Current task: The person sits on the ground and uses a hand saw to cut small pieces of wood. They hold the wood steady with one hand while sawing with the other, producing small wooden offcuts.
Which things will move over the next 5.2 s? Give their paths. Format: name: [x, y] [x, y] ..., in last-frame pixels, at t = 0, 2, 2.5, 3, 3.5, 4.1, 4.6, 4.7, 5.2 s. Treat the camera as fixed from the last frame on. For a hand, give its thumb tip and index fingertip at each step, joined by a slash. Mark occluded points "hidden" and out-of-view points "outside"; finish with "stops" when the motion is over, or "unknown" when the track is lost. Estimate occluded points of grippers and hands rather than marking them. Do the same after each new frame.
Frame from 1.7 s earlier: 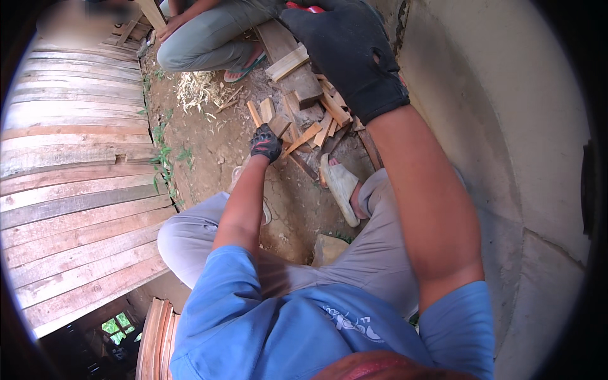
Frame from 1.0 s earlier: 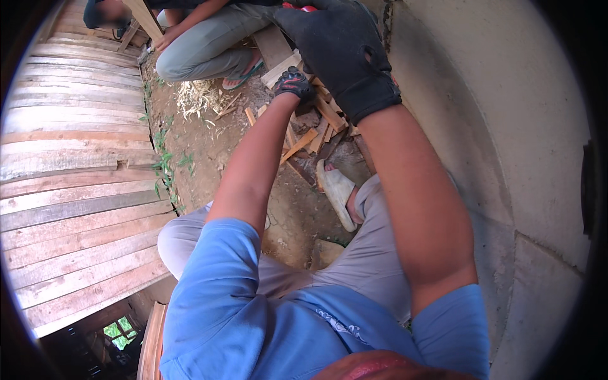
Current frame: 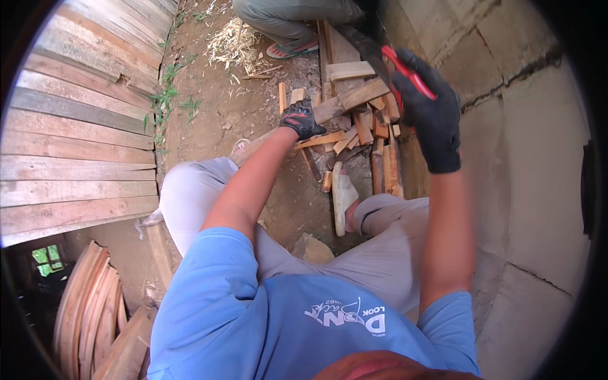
hand saw with red handle: [382, 59] [353, 138] [331, 93] [326, 95] [329, 97] [337, 108] [324, 87] stops
left hand: [324, 131]/[305, 99] [321, 127]/[317, 113] [329, 129]/[321, 112] [326, 128]/[320, 111] [323, 126]/[320, 113] [322, 126]/[318, 113] [329, 119]/[327, 110] [334, 118]/[333, 111] [333, 118]/[332, 113]
right hand: [396, 77]/[400, 60] [371, 167]/[373, 147] [344, 104]/[346, 92] [339, 108]/[339, 95] [342, 110]/[342, 98] [352, 129]/[355, 114] [336, 97]/[339, 85] [334, 90]/[339, 80] [335, 94]/[338, 86]

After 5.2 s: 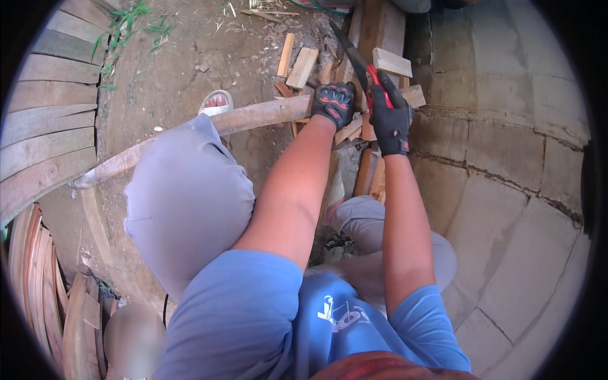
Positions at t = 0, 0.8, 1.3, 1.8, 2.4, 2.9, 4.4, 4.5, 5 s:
hand saw with red handle: [367, 73] [406, 180] [413, 173] [429, 196] [394, 123] [404, 124] [402, 150] [399, 144] [392, 121]
long wooden plank: [249, 117] [250, 114] [250, 114] [251, 114] [252, 113] [263, 112] [250, 113] stops
short brown plank offcut: [407, 97] [407, 97] [407, 97] [423, 97] [419, 98] [424, 100] [405, 88] stops
right hand: [377, 88]/[380, 77] [421, 227]/[428, 204] [428, 222]/[435, 201] [433, 248]/[442, 229] [397, 167]/[407, 143] [411, 155]/[414, 137] [414, 193]/[419, 172] [414, 182]/[418, 162] [405, 155]/[408, 138]

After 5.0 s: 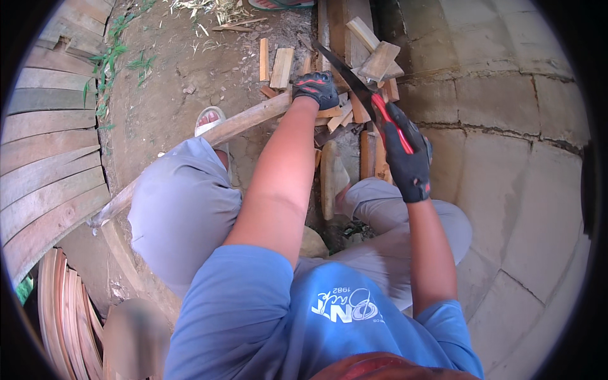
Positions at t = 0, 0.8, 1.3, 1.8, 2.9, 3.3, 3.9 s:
hand saw with red handle: [370, 97] [360, 81] [371, 101] [386, 126] [373, 109] [373, 103] [349, 69]
right hand: [390, 127]/[390, 110] [378, 110]/[376, 93] [387, 138]/[387, 117] [406, 167]/[406, 147] [397, 140]/[399, 122] [399, 131]/[400, 113] [368, 84]/[368, 71]

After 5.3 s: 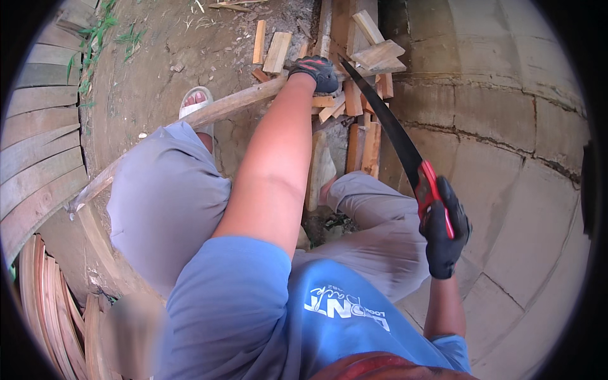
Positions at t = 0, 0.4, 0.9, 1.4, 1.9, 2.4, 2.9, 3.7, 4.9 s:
hand saw with red handle: [409, 157] [351, 61] [398, 137] [360, 82] [364, 88] [390, 135] [343, 54] [343, 60] [366, 89]
right hand: [434, 203]/[439, 182] [370, 80]/[371, 68] [424, 180]/[427, 159] [377, 110]/[379, 93] [386, 116]/[388, 97] [415, 177]/[417, 155] [355, 72]/[357, 59] [360, 87]/[362, 70] [383, 126]/[385, 106]

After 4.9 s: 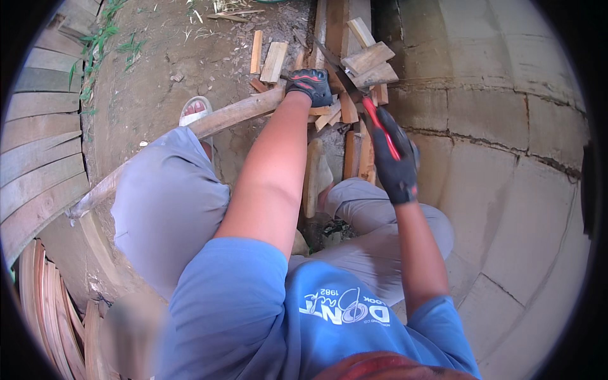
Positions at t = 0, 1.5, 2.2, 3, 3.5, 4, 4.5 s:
hand saw with red handle: [361, 98] [339, 66] [360, 91] [370, 109] [371, 115] [347, 77] [390, 161]
right hand: [378, 134]/[381, 114] [354, 78]/[357, 66] [377, 116]/[380, 100] [396, 141]/[398, 122] [394, 148]/[395, 132] [364, 94]/[364, 79] [408, 205]/[411, 186]

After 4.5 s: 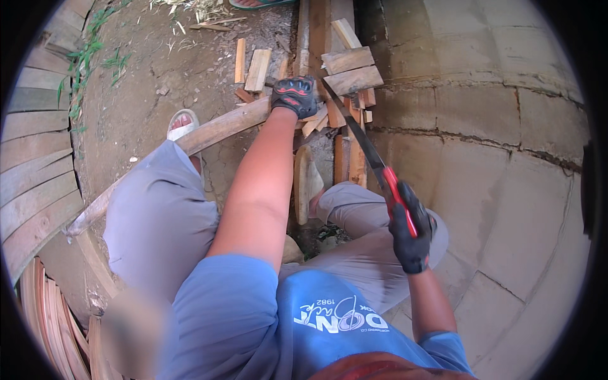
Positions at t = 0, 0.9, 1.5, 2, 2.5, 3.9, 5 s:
hand saw with red handle: [377, 165] [392, 182] [351, 101] [342, 99] [378, 145] [390, 163] [360, 125]
right hand: [397, 209]/[400, 189] [410, 223]/[414, 202] [377, 122]/[376, 106] [347, 141]/[354, 112] [399, 181]/[400, 159] [413, 203]/[414, 180] [378, 155]/[380, 135]

